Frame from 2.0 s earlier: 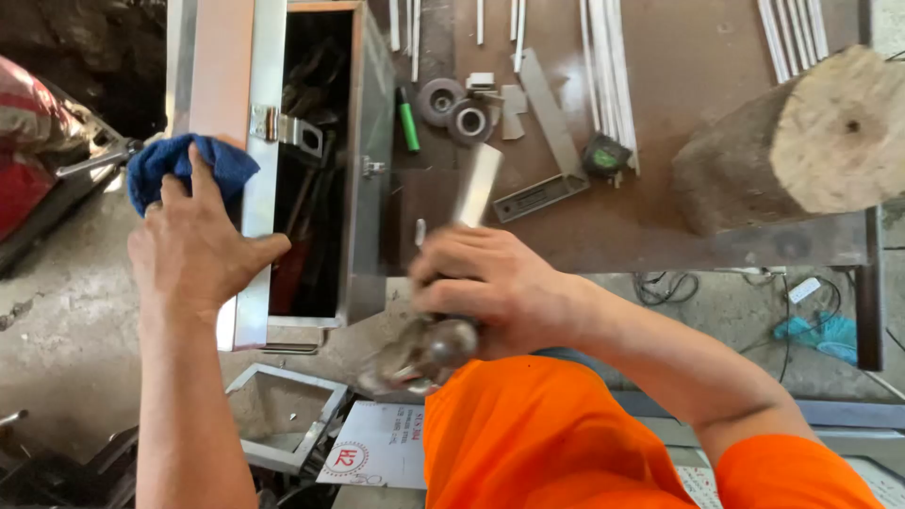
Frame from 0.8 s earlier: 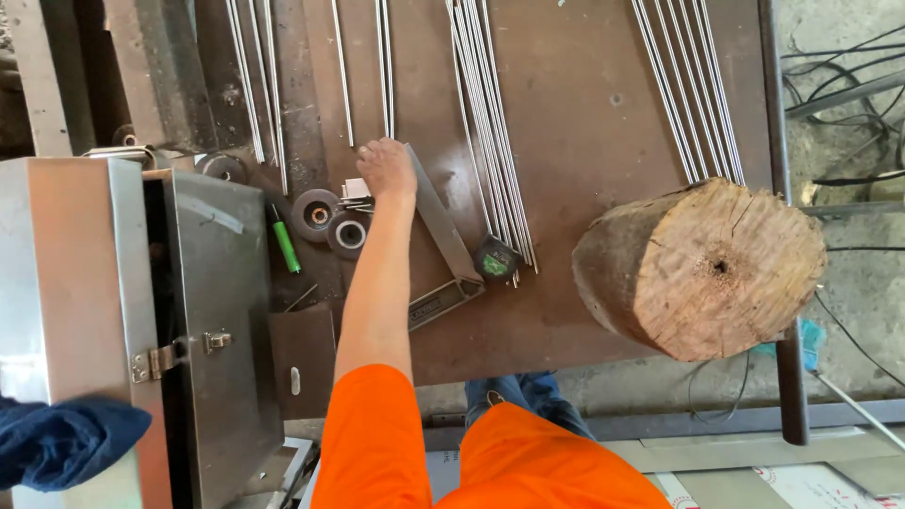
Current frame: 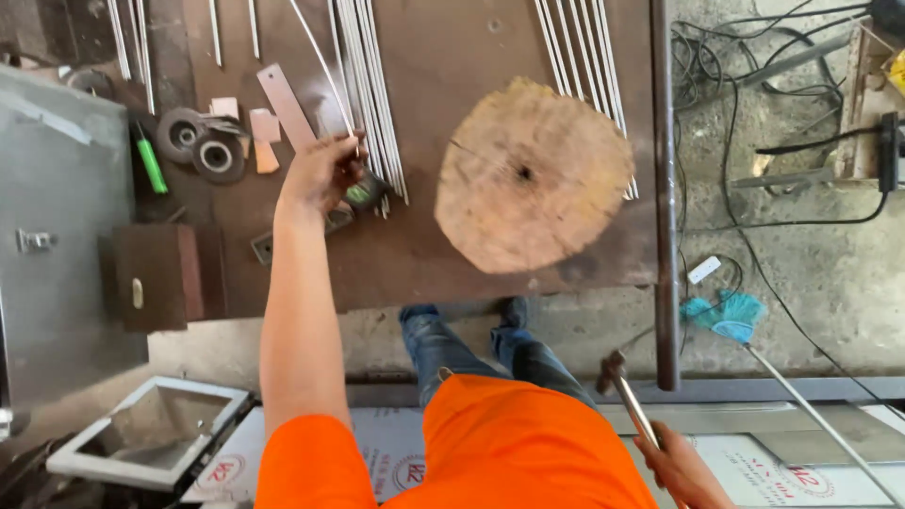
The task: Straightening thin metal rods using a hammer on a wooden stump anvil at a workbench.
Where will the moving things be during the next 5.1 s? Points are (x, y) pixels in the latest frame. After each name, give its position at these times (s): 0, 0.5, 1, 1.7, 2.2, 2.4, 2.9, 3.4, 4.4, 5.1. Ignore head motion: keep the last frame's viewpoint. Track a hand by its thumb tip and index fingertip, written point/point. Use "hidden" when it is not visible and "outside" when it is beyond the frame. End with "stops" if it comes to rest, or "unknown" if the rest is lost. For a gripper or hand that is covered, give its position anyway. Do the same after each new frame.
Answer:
ball-peen hammer with metal handle: (639, 421) (661, 398) (739, 389) (710, 384) (754, 243) (664, 188) (642, 211) (598, 246) (656, 265) (675, 224)
thin metal rod: (320, 59) (498, 244) (537, 180) (497, 220) (538, 236) (540, 233) (544, 228) (544, 223) (539, 203) (536, 252)
left hand: (354, 142)/(362, 141) (546, 364)/(557, 350) (567, 261)/(570, 263) (460, 297)/(462, 302) (501, 315)/(496, 323) (503, 314)/(496, 326) (511, 300)/(505, 315) (512, 296)/(504, 312) (515, 271)/(514, 291) (496, 356)/(493, 373)
right hand: (638, 441)/(641, 433) (652, 416)/(650, 401) (716, 425)/(721, 397) (685, 413)/(700, 383) (717, 290)/(734, 293) (655, 236)/(676, 243) (653, 247)/(677, 258) (613, 281)/(641, 281) (629, 299)/(654, 309) (660, 269)/(682, 270)

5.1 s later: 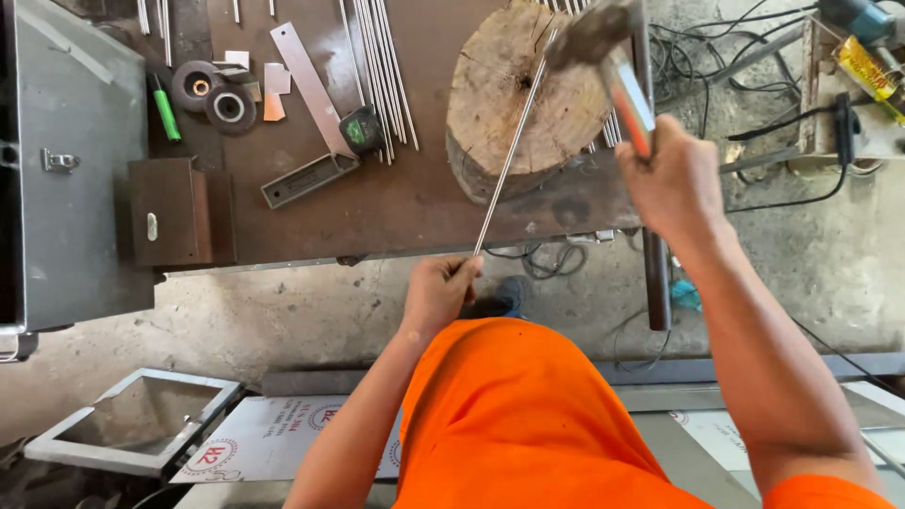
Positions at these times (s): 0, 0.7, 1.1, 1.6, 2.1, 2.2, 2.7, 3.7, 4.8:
ball-peen hammer with metal handle: (631, 102) (633, 52) (595, 99) (585, 134) (671, 97) (586, 139) (609, 168) (639, 75) (603, 136)
thin metal rod: (513, 148) (524, 125) (523, 103) (522, 85) (511, 82) (512, 84) (534, 51) (526, 104) (521, 96)
left hand: (479, 256)/(477, 278) (493, 225)/(489, 251) (501, 175)/(498, 201) (494, 174)/(490, 200) (489, 162)/(492, 191) (491, 162)/(492, 191) (535, 106)/(550, 143) (511, 209)/(504, 234) (516, 175)/(510, 202)
right hand: (622, 146)/(640, 147) (644, 87)/(654, 90) (620, 121)/(636, 116) (599, 176)/(617, 166) (628, 120)/(640, 132) (601, 159)/(615, 160) (606, 196)/(627, 200) (626, 116)/(648, 126) (602, 168)/(624, 170)

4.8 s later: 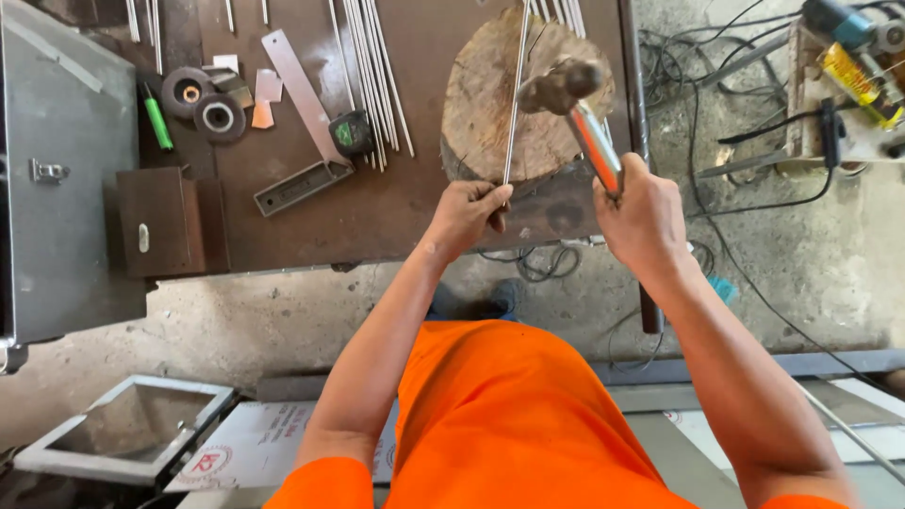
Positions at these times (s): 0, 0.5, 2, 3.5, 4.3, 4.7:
ball-peen hammer with metal handle: (597, 150) (602, 172) (602, 102) (656, 192) (588, 164) (595, 186)
thin metal rod: (516, 106) (533, 70) (500, 131) (438, 99) stops
thin metal rod: (264, 11) (264, 11) (264, 11) (264, 11) outside (557, 140)
left hand: (511, 186)/(504, 213) (535, 141)/(541, 173) (475, 265)/(477, 286) (303, 28)/(295, 31) (391, 111)/(401, 113) (525, 229)/(553, 233)
right hand: (596, 181)/(618, 184) (587, 192)/(605, 197) (591, 147)/(614, 148) (624, 209)/(639, 224) (568, 181)/(584, 189) (572, 205)/(592, 218)

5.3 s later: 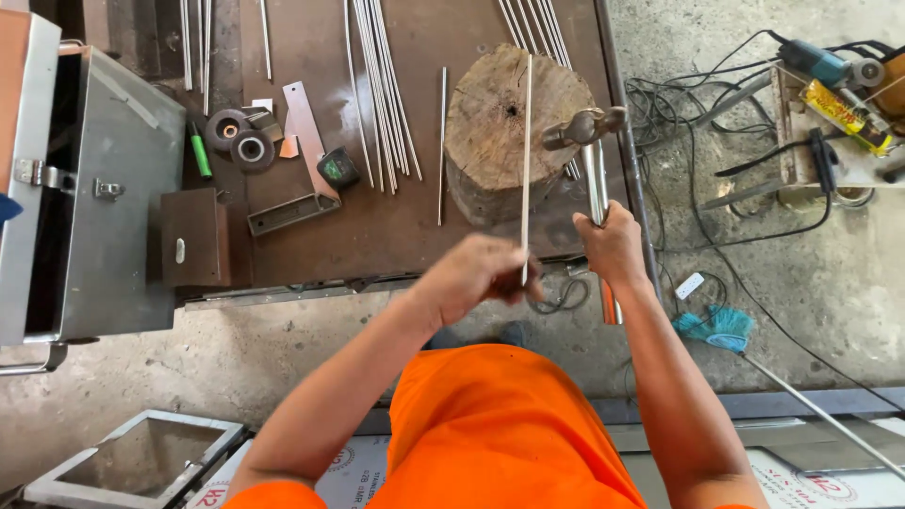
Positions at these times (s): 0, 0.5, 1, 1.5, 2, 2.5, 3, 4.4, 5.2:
ball-peen hammer with metal handle: (598, 201) (619, 65) (594, 97) (588, 120) (595, 186) (600, 187) (603, 191) (606, 192) (629, 214)
thin metal rod: (527, 167) (528, 132) (528, 113) (520, 107) (515, 104) (523, 80) (491, 90) (451, 138) (451, 138)
left hand: (520, 246)/(534, 266) (508, 232)/(518, 250) (510, 206)/(519, 223) (508, 192)/(519, 207) (503, 178)/(521, 194) (500, 105)/(531, 122) (483, 194)/(493, 211) (456, 219)/(451, 212) (364, 130)/(359, 135)
right hand: (578, 214)/(592, 223) (599, 107)/(620, 111) (598, 128)/(614, 128) (593, 158)/(612, 158) (586, 210)/(604, 211) (586, 211)/(602, 212) (587, 212)/(605, 216) (589, 211)/(602, 217) (603, 233)/(615, 248)

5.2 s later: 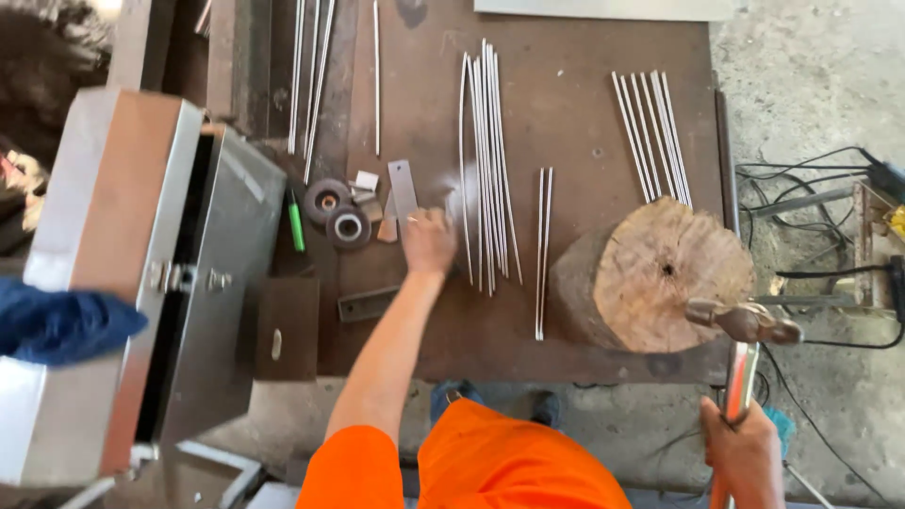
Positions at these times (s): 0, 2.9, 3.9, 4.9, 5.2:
ball-peen hammer with metal handle: (738, 392) (732, 369) (710, 400) (702, 392) (703, 394)
thin metal rod: (376, 78) (508, 398) (763, 443) (652, 379) (656, 381)
left hand: (447, 218)/(439, 220) (461, 482)/(480, 473) (728, 477)/(756, 479) (601, 436)/(605, 434) (609, 429)/(615, 413)
right hand: (704, 403)/(715, 422) (705, 394)/(721, 405) (684, 416)/(697, 419) stops

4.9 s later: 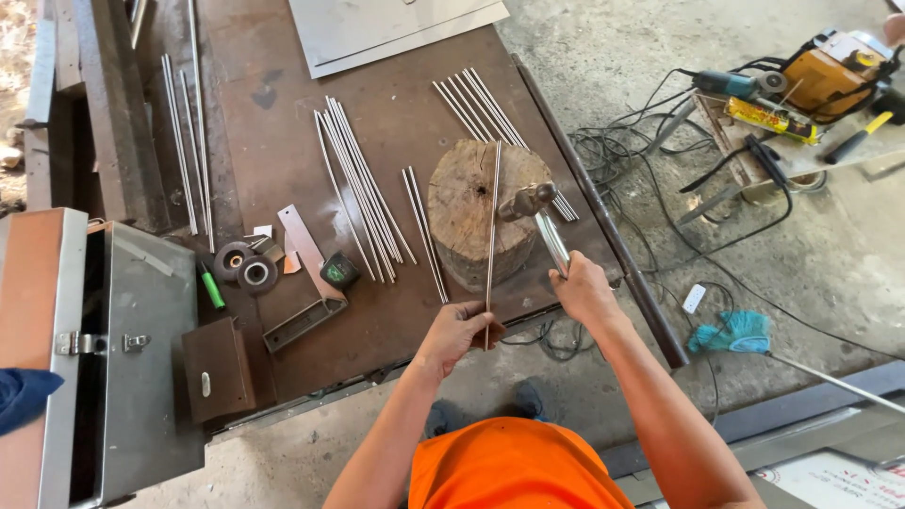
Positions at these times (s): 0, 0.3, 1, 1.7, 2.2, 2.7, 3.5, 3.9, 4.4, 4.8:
ball-peen hammer with metal handle: (556, 249) (556, 249) (554, 242) (553, 237) (557, 240) (554, 241) (551, 237) (553, 234) (550, 225) (545, 150)
left hand: (489, 313)/(498, 314) (490, 302)/(497, 294) (489, 285)/(504, 286) (478, 280)/(489, 270) (477, 273)/(484, 270) (477, 275)/(484, 268) stops
right hand: (551, 272)/(569, 273) (552, 272)/(568, 273) (551, 272)/(569, 270) (557, 260)/(577, 260) (555, 265)/(562, 236) (553, 264)/(560, 234) (553, 259)/(560, 235) (553, 257)/(562, 237) (549, 246)/(565, 242) (536, 172)/(548, 182)

